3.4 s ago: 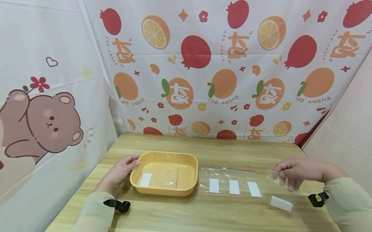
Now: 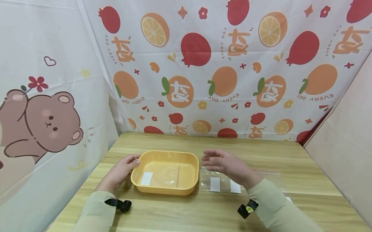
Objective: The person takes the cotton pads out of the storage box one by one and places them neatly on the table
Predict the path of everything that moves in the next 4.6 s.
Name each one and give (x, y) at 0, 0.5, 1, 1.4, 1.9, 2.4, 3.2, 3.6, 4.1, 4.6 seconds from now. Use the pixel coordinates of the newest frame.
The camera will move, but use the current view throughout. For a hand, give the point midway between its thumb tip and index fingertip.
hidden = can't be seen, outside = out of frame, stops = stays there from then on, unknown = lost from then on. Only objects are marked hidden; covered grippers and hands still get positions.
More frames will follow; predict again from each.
clear zip bag with white cotton pad: (159, 176) (159, 176) (159, 176) (159, 176) (159, 176) (158, 176) (162, 173) (171, 168) (192, 153) (226, 156)
right hand: (197, 157) (179, 161) (167, 162) (166, 161) (165, 161) (159, 176) (154, 168) (161, 157) (184, 142) (218, 143)

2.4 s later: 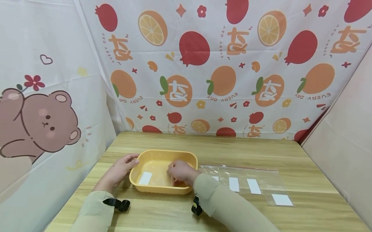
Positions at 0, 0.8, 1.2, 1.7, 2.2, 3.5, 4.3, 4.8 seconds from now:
clear zip bag with white cotton pad: (157, 176) (161, 173) (170, 167) (191, 153) (225, 155) (310, 193) (297, 189) hidden
right hand: (158, 176) (153, 167) (160, 157) (183, 141) (217, 142) (288, 175) (271, 171) unknown

